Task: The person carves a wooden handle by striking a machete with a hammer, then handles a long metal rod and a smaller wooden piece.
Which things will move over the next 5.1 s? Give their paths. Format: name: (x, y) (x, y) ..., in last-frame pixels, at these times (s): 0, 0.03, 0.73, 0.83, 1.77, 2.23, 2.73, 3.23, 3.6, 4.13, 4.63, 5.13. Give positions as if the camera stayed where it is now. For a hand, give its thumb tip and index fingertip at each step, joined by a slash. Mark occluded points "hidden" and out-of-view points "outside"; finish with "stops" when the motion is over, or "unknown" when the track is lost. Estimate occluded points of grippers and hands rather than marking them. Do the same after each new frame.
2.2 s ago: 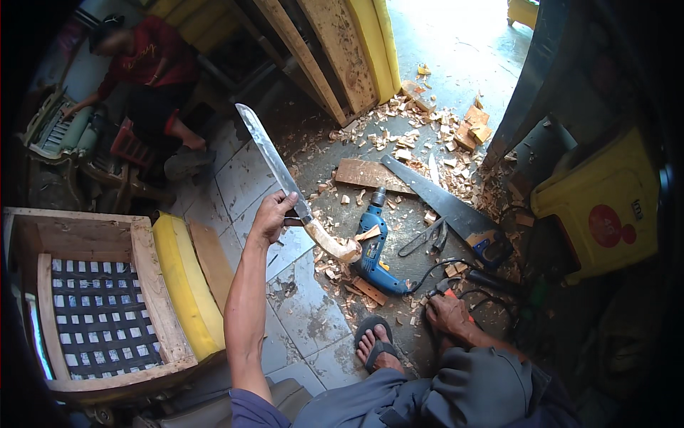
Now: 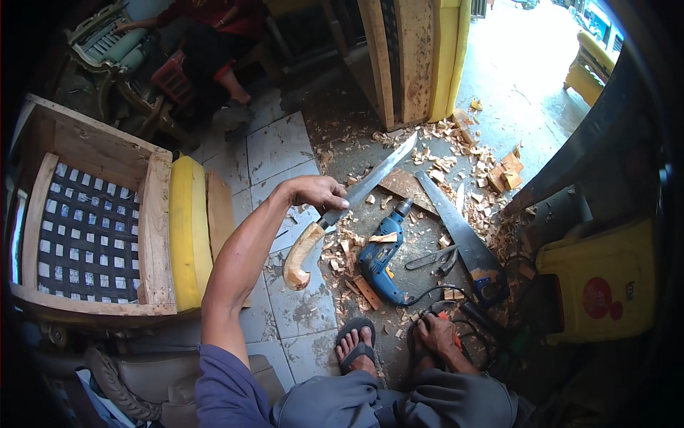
machete with wooden handle: (348, 201) (348, 201) (341, 204) (340, 203) (340, 206) (341, 209) (353, 209) (355, 214) (353, 215) (348, 211) (344, 204) (326, 170)
left hand: (350, 207)/(342, 213) (349, 208)/(342, 213) (338, 211)/(334, 216) (337, 211)/(333, 217) (337, 214)/(335, 218) (340, 216)/(338, 219) (349, 216)/(348, 218) (356, 218)/(351, 223) (354, 218)/(351, 222) (349, 218)/(344, 224) (341, 211)/(340, 216) (330, 178)/(336, 184)
right hand: (420, 323)/(424, 320) (420, 323)/(424, 320) (420, 322)/(426, 320) (420, 322)/(426, 319) (420, 323)/(425, 320) (419, 322)/(425, 320) (346, 326)/(313, 316) (334, 284)/(347, 233) (323, 303)/(300, 265) (335, 309)/(320, 299) (370, 320)/(363, 313) (416, 328)/(414, 324)

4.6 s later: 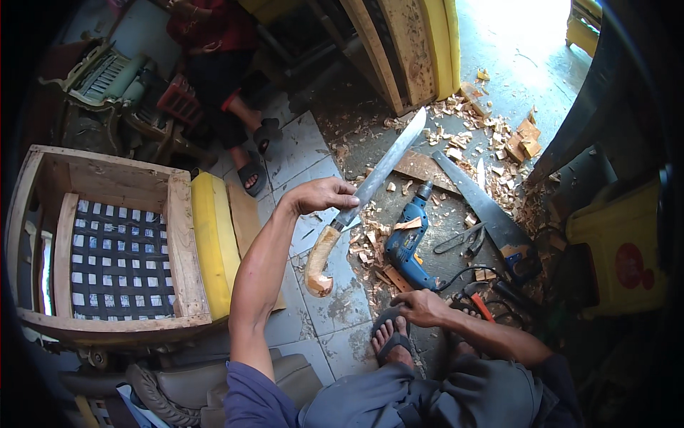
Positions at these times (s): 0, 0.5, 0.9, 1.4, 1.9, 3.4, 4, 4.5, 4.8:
machete with wooden handle: (361, 196) (338, 165) (336, 170) (339, 175) (385, 173) (452, 214) (469, 215) (464, 224) (448, 200)
left hand: (358, 203)/(359, 208) (344, 172)/(350, 178) (343, 173)/(351, 176) (347, 180)/(355, 184) (405, 206)/(402, 206) (452, 256)/(446, 243) (455, 250)/(448, 233) (451, 252)/(446, 239) (448, 257)/(443, 242)
right hand: (402, 310)/(395, 303) (450, 312)/(448, 309) (450, 310)/(448, 307) (451, 294)/(449, 288) (455, 283)/(452, 277) (447, 226)/(456, 222) (456, 223)/(462, 219) (455, 232)/(462, 229) (448, 219)/(459, 221)

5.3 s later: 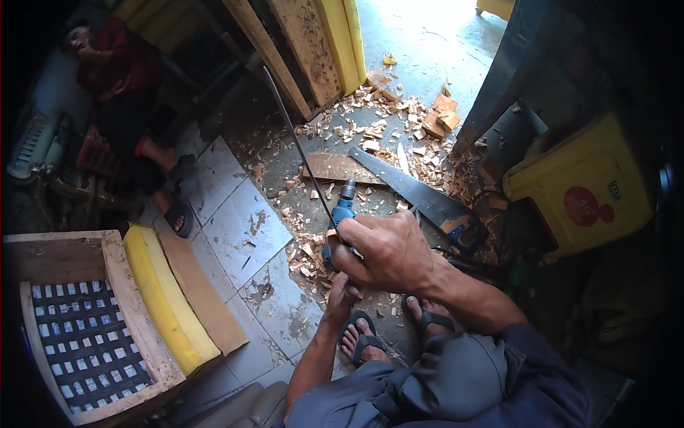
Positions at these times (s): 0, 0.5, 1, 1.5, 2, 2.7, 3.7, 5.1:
machete with wooden handle: (324, 203) (296, 220) (309, 218) (330, 238) (325, 244) (324, 234) (287, 206) (237, 238)
left hand: (353, 279)/(359, 266) (326, 266)/(349, 267) (323, 257)/(351, 262) (331, 258)/(359, 271) (319, 249)/(347, 262) (309, 235)/(340, 239) (306, 258)/(338, 266) (284, 281)/(333, 301)
right hand: (338, 249)/(357, 246) (325, 263)/(350, 259) (351, 242)/(364, 244) (359, 240)/(368, 238) (360, 243)/(369, 242) (364, 247)/(370, 244) (464, 298)/(469, 293) (455, 303)/(461, 283)

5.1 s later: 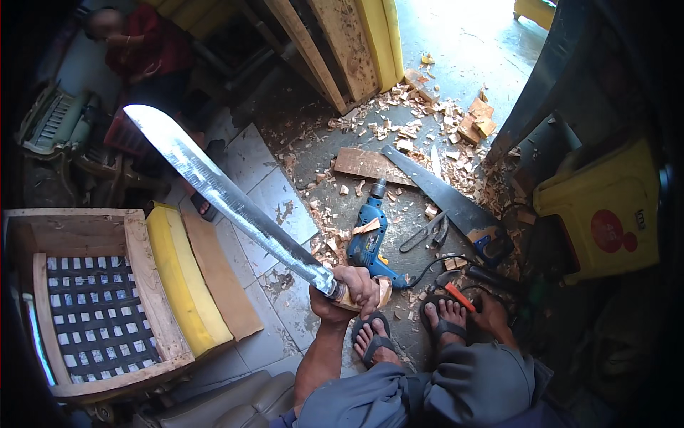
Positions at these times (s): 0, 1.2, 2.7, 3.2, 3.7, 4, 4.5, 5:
machete with wooden handle: (262, 230) (326, 207) (351, 229) (373, 289) (375, 295) (378, 294) (373, 306) (368, 309)
left hand: (306, 277)/(353, 301) (326, 244)/(360, 256) (347, 232)/(379, 226) (379, 296)/(364, 284) (387, 300)/(369, 296) (388, 301)/(367, 301) (388, 313)/(364, 306) (385, 319)/(359, 311)
right hand: (472, 314)/(480, 294) (428, 385)/(392, 371) (390, 287)/(392, 245) (463, 321)/(443, 292) (442, 329)/(437, 305) (448, 324)/(440, 297) (456, 337)/(437, 303) (456, 349)/(437, 317)

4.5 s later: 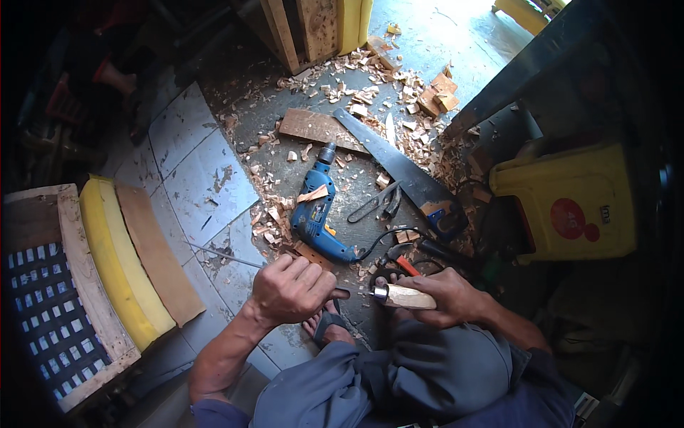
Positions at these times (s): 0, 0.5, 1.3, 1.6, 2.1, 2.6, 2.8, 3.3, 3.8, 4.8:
machete with wooden handle: (326, 284) (321, 288) (319, 281) (319, 277) (326, 266) (333, 152) (327, 156) (330, 163) stops
left hand: (344, 292)/(317, 285) (341, 299)/(313, 292) (334, 286)/(320, 291) (335, 281)/(322, 285) (332, 264)/(317, 266) (306, 177)/(310, 164) (313, 205)/(333, 195) (325, 208)/(342, 193) (324, 209)/(340, 194) (323, 206)/(345, 205)
right hand: (417, 316)/(396, 279) (419, 328)/(395, 294) (412, 316)/(401, 283) (412, 311)/(403, 280) (407, 308)/(396, 271) (358, 193)/(342, 189) (348, 187)/(331, 198) (354, 181)/(338, 206) (356, 180)/(336, 207) (372, 175)/(326, 187)

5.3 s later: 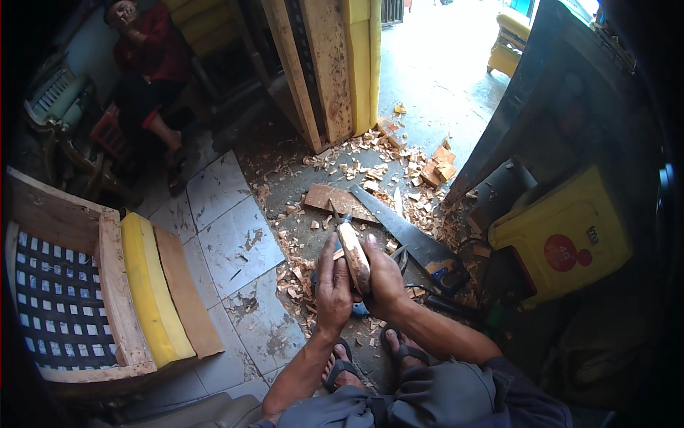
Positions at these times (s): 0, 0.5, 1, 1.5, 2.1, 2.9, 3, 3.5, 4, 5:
machete with wooden handle: (344, 227) (347, 226) (347, 227) (346, 226) (345, 226) (303, 217) (306, 220) (312, 216) stops
hammer with orange and black handle: (417, 316) (417, 316) (417, 316) (417, 316) (417, 316) (417, 316) (417, 316) (405, 273) (337, 189) (335, 190)
left hand: (337, 259)/(339, 238) (339, 262)/(338, 240) (337, 261)/(338, 238) (336, 260)/(338, 237) (334, 262)/(336, 238) (310, 260)/(298, 252) (308, 260)/(297, 252) (315, 251)/(301, 250) stops
right hand: (371, 238)/(348, 249) (367, 243)/(349, 249) (364, 242)/(347, 246) (364, 242)/(347, 247) (363, 244)/(347, 248) (420, 328)/(426, 313) (430, 340)/(435, 323) (415, 290)/(415, 279) (350, 206)/(348, 196) (350, 206)/(350, 202)

